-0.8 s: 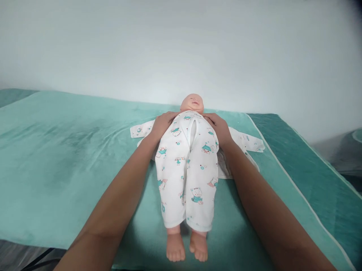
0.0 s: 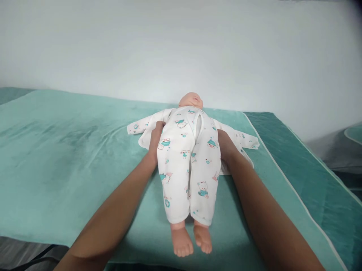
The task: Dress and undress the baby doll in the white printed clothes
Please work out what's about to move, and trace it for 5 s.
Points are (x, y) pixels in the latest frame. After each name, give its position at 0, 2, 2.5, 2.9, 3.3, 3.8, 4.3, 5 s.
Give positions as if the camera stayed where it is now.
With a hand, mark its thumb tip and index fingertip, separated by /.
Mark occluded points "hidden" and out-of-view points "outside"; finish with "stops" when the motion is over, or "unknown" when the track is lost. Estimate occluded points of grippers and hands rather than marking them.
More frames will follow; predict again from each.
baby doll: (190, 139) (190, 138) (191, 138) (191, 142) (190, 147) stops
white printed baby pants: (189, 162) (189, 165) (190, 159) (190, 162) (188, 165) (185, 171) (189, 179) (195, 170)
white printed baby shirt: (221, 128) (226, 132) (224, 127) (226, 144) stops
right hand: (206, 137)/(206, 139) (206, 131)/(204, 135) (206, 129)/(200, 130) (218, 149)/(217, 135) (199, 225)/(187, 225) (188, 238)/(181, 248) (202, 265)/(187, 267) (235, 242)/(232, 247)

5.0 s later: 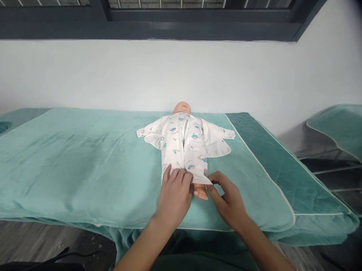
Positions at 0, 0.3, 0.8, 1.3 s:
white printed baby pants: (184, 149) (183, 152) (181, 156) (181, 156)
left hand: (187, 185)/(192, 182) (191, 192)/(197, 189) (179, 194)/(177, 184) (173, 201)/(171, 207)
right hand: (209, 184)/(207, 187) (210, 196)/(208, 197) (210, 180)/(208, 181) (207, 170)/(203, 169)

